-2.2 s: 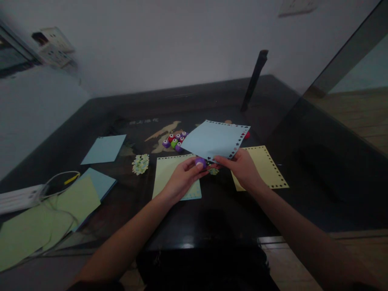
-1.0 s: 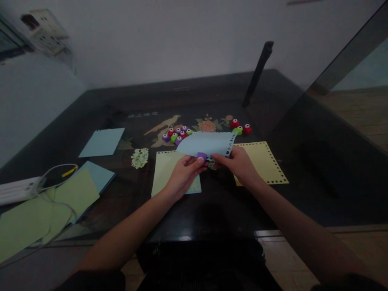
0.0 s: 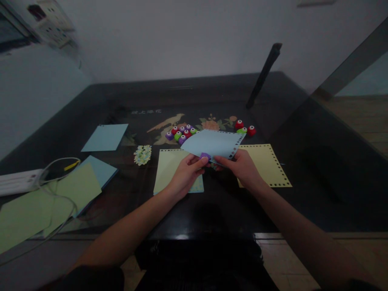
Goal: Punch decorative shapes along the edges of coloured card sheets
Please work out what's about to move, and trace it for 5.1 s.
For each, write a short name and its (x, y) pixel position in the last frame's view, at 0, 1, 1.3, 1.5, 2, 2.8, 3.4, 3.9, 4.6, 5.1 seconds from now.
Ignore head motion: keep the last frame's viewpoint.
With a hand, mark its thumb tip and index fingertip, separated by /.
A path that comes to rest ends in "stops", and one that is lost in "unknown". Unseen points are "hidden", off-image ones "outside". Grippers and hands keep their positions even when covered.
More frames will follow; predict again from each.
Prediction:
light blue punched card sheet: (214, 143) (216, 141) (215, 143) (217, 143) (215, 144) (219, 141) (223, 152) (225, 144) (223, 148) (226, 147)
purple craft punch: (205, 158) (205, 157) (205, 157) (205, 157) (204, 158) (206, 159) (212, 166) (214, 166) stops
left hand: (208, 158)/(206, 157) (208, 158)/(206, 155) (207, 158)/(205, 155) (206, 158)/(206, 153) (207, 158)/(205, 154) (209, 160)/(207, 158) (216, 167)/(213, 167) (217, 168)/(214, 167) stops
right hand: (214, 158)/(214, 160) (214, 158)/(215, 159) (214, 159)/(215, 160) (214, 158)/(215, 161) (214, 159)/(215, 160) (214, 161)/(216, 164) (224, 161)/(223, 152) stops

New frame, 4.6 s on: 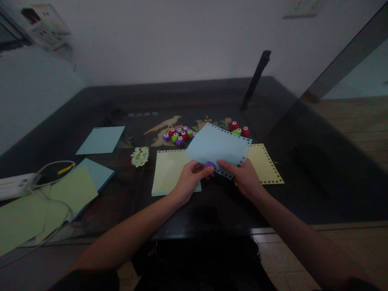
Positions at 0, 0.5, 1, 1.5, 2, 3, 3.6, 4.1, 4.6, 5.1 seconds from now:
light blue punched card sheet: (219, 148) (222, 146) (229, 141) (234, 139) (236, 140) (294, 120) (294, 130) (297, 127) (292, 128) (262, 134)
purple craft punch: (210, 167) (212, 166) (212, 165) (211, 166) (208, 163) (212, 153) (227, 132) stops
left hand: (214, 167)/(211, 167) (216, 168)/(213, 167) (217, 173)/(215, 161) (215, 176)/(215, 156) (211, 170)/(209, 157) (212, 150)/(214, 148) (231, 133)/(229, 134) (230, 131)/(227, 129) (228, 128)/(230, 127) (235, 136)/(232, 136)
right hand: (220, 161)/(220, 149) (221, 160)/(221, 149) (226, 155)/(228, 144) (232, 150)/(232, 141) (234, 149)/(233, 142) (280, 132)/(272, 132) (283, 139)/(276, 137) (284, 139)/(275, 138) (282, 140)/(274, 139) (266, 149)/(260, 146)

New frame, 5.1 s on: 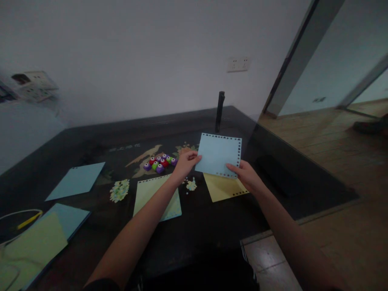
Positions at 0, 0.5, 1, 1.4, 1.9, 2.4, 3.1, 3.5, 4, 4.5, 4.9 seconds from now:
light blue punched card sheet: (219, 154) (219, 162) (225, 178) (224, 178) stops
left hand: (203, 158)/(202, 158) (203, 167)/(202, 162) (210, 182)/(207, 177) (212, 187)/(210, 181) (201, 168)/(202, 162) (201, 176)/(205, 163) (204, 177)/(208, 167) (203, 175)/(208, 165) (147, 179)/(152, 176) (154, 192)/(151, 175) (154, 192)/(152, 178)
right hand: (227, 165)/(225, 162) (236, 160)/(237, 156) (238, 167)/(237, 163) (237, 169)/(237, 168) (238, 170)/(239, 169) (238, 169)/(239, 169) (239, 169)/(238, 166) (239, 168)/(238, 165) (215, 167)/(213, 166) (171, 182)/(172, 172) (174, 180)/(172, 176)

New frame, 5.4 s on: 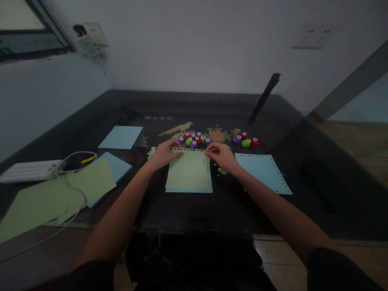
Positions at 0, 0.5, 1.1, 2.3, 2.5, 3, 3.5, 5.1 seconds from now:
light green punched card sheet: (189, 168) (195, 160) (193, 144) (180, 130) (175, 129) (179, 132) (184, 137) (201, 153)
purple craft punch: (207, 142) (207, 142) (207, 142) (207, 142) (207, 142) (208, 142) hidden (228, 161)
left hand: (182, 153)/(180, 149) (188, 162)/(191, 155) (187, 151)/(187, 148) (183, 147)/(182, 148) (181, 144)/(179, 142) (187, 147)/(183, 151) (192, 153)/(189, 157) (210, 171)/(207, 178)
right hand: (206, 153)/(206, 152) (212, 144)/(214, 143) (211, 147)/(213, 148) (218, 139)/(216, 145) (216, 142)/(215, 144) (210, 145)/(207, 140) unknown

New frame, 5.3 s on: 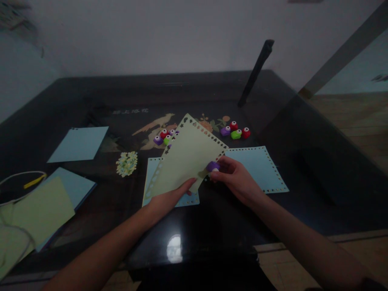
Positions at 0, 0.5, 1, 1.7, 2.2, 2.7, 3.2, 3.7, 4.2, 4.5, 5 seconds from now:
light green punched card sheet: (186, 159) (185, 160) (186, 159) (187, 159) (187, 160) (188, 158) (184, 154) (189, 165) (187, 163) (186, 161) (173, 148)
purple craft punch: (213, 167) (214, 169) (213, 169) (214, 170) (214, 170) (215, 170) (215, 169) (214, 170) (214, 169) (213, 168) (218, 161)
left hand: (193, 181)/(191, 190) (193, 181)/(189, 192) (193, 182)/(189, 194) (194, 182)/(187, 199) (194, 184)/(189, 198) (195, 184)/(192, 195) (197, 182)/(201, 190) (197, 180)/(200, 194) (198, 179)/(199, 195) (196, 178)/(199, 193) (192, 172)/(196, 185)
right hand: (209, 175)/(214, 166) (208, 176)/(212, 169) (208, 176)/(214, 170) (208, 174)/(211, 168) (208, 175)/(211, 167) (209, 174)/(211, 165) (209, 174)/(210, 165) (208, 176)/(209, 165) (208, 177)/(210, 166) (208, 177)/(212, 167) (221, 155)/(212, 158)

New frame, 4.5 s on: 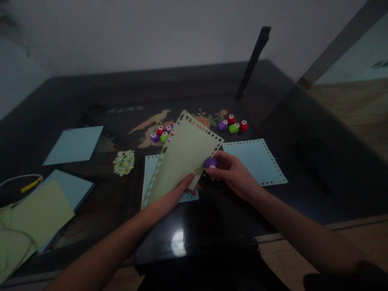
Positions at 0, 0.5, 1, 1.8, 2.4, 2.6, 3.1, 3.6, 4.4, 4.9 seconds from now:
light green punched card sheet: (183, 157) (169, 145) (169, 144) (179, 143) (186, 142) (188, 145) (193, 147) (200, 147) (205, 148) (213, 144)
purple craft punch: (210, 163) (215, 156) (217, 156) (219, 152) (247, 128) (259, 122) (244, 116) (243, 120) stops
left hand: (194, 173)/(198, 188) (189, 168)/(195, 181) (187, 167)/(191, 178) (186, 169)/(187, 175) (186, 168)/(183, 169) (188, 169)/(185, 169) (192, 171)/(189, 168) (194, 174)/(192, 174) (184, 162)/(184, 163) (187, 158)/(185, 157)
right hand: (206, 172)/(209, 162) (218, 149)/(209, 153) (218, 151)/(213, 160) (220, 147)/(213, 145) (241, 135)/(241, 128) (252, 125)/(253, 119) (240, 118)/(241, 115) (243, 117)/(240, 116) (228, 152)/(228, 148) (237, 147)/(236, 146)

